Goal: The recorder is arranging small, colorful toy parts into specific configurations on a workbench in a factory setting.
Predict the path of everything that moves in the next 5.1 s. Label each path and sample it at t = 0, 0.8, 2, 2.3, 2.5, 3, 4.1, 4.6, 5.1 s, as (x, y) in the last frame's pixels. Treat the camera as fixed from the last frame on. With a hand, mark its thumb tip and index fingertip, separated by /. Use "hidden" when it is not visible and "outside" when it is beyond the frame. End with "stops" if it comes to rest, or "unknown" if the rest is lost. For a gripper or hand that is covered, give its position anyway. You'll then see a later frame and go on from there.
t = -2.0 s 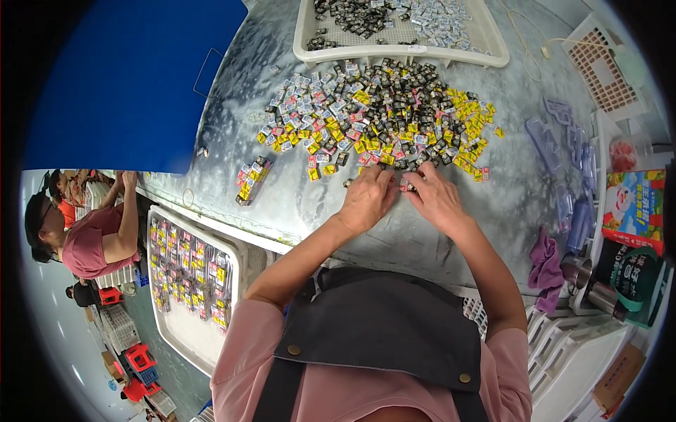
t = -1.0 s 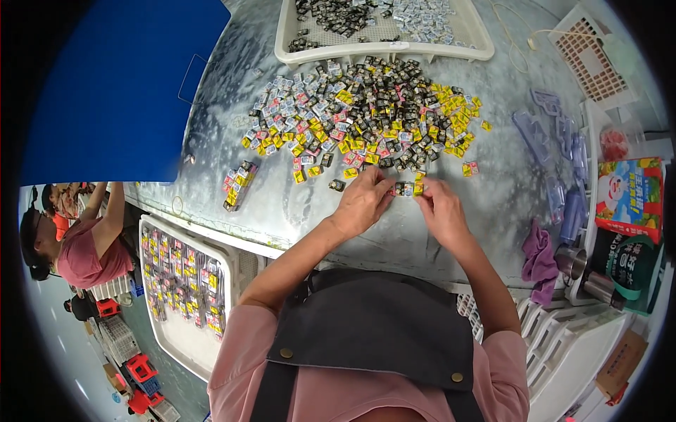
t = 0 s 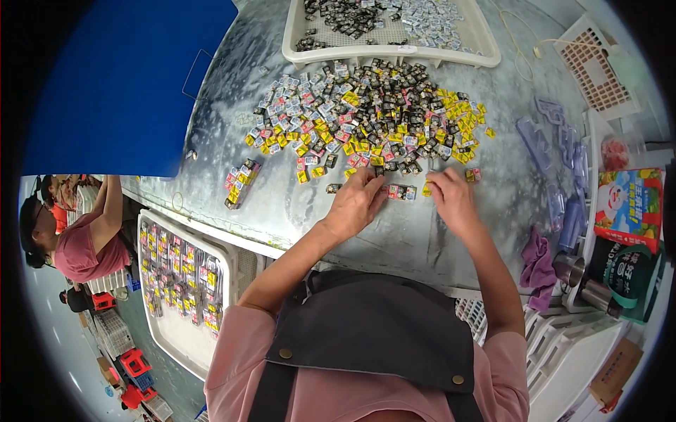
small yellow toy part: (428, 186) (423, 186) (427, 188) (442, 181) (463, 166) hidden hidden hidden hidden
left hand: (384, 195)/(383, 179) (388, 197)/(398, 181) (401, 197)/(404, 184) (415, 206)/(417, 188) (386, 198)/(387, 179) (382, 201)/(389, 182) (369, 201)/(369, 188) (361, 166)/(366, 155) (354, 153)/(359, 144)
right hand: (433, 185)/(431, 178) (429, 188)/(427, 177) (428, 193)/(433, 185) (445, 183)/(448, 173) (444, 197)/(447, 181) (415, 209)/(420, 191) (408, 213)/(411, 190) (413, 212)/(416, 186) (418, 216)/(420, 189)

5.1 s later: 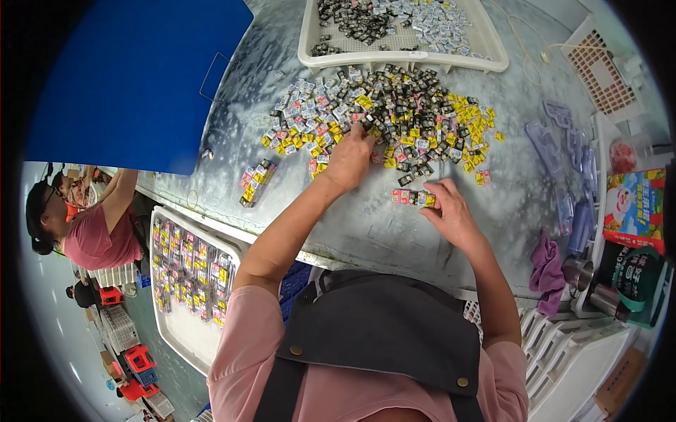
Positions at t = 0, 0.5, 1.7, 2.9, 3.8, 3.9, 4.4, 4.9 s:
row of white, pink, black and yellow toy parts: (413, 198) (413, 196) (401, 200) (399, 198) (407, 200) (407, 200) (408, 202) (407, 194)
left hand: (363, 152)/(369, 144) (363, 146)/(360, 137) (383, 208)/(388, 191) (368, 188)/(373, 180) (381, 233)/(376, 222) (383, 231)/(378, 221) (383, 210)/(382, 196) (393, 199)/(399, 183)
right hand: (424, 212)/(426, 185) (425, 208)/(426, 185) (418, 205)/(416, 194) (403, 174)/(401, 164) (431, 211)/(438, 200) (431, 212)/(438, 201) (430, 212)/(431, 197) (425, 204)/(424, 190)

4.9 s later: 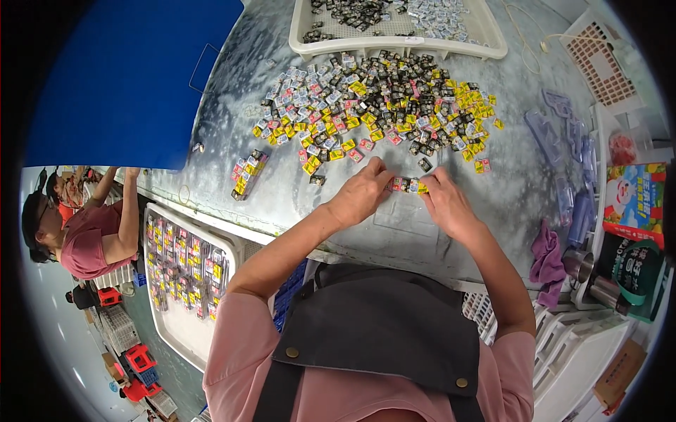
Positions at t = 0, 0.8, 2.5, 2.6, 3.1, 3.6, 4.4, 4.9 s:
row of white, pink, black and yellow toy parts: (405, 186) (405, 194) (396, 227) (397, 232) stops
small group of yellow and black toy parts: hidden hidden hidden hidden hidden (380, 165) (387, 182) (392, 181)
left hand: (390, 191)/(396, 174) (394, 203)/(397, 189) (375, 251)/(383, 227) (378, 258)/(387, 234) (343, 190)/(342, 171) (353, 170)/(350, 157) (349, 183)/(350, 168) (377, 191)/(378, 174)
right hand: (424, 196)/(423, 181) (418, 206)/(414, 191) (410, 260)/(410, 240) (411, 262)/(408, 241) (396, 186)/(395, 170) (379, 172)/(376, 151) (395, 193)/(392, 178) (395, 192)/(398, 174)

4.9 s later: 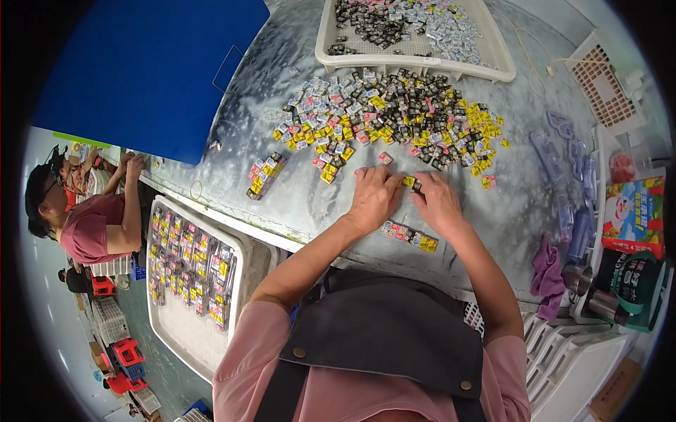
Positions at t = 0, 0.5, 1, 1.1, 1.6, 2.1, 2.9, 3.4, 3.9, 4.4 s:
small group of yellow and black toy parts: (412, 183) (404, 187) (406, 183) (407, 185) (415, 181) (417, 180) (424, 182) (419, 183) (420, 221) (420, 219)
left hand: (398, 191)/(400, 175) (397, 193)/(397, 182) (395, 190)/(397, 177) (392, 195)/(394, 181) (352, 141)/(349, 123) (360, 110)/(354, 108) (403, 191)/(410, 171) (408, 191)/(416, 176) (409, 226)/(418, 211) (406, 232)/(416, 220)
right hand: (414, 193)/(417, 177) (410, 201)/(413, 188) (412, 193)/(410, 172) (411, 194)/(408, 174) (415, 189)/(414, 175) (418, 187)/(419, 174) (429, 195)/(428, 172) (421, 192)/(421, 178) (422, 229)/(423, 216) (420, 250)/(429, 226)

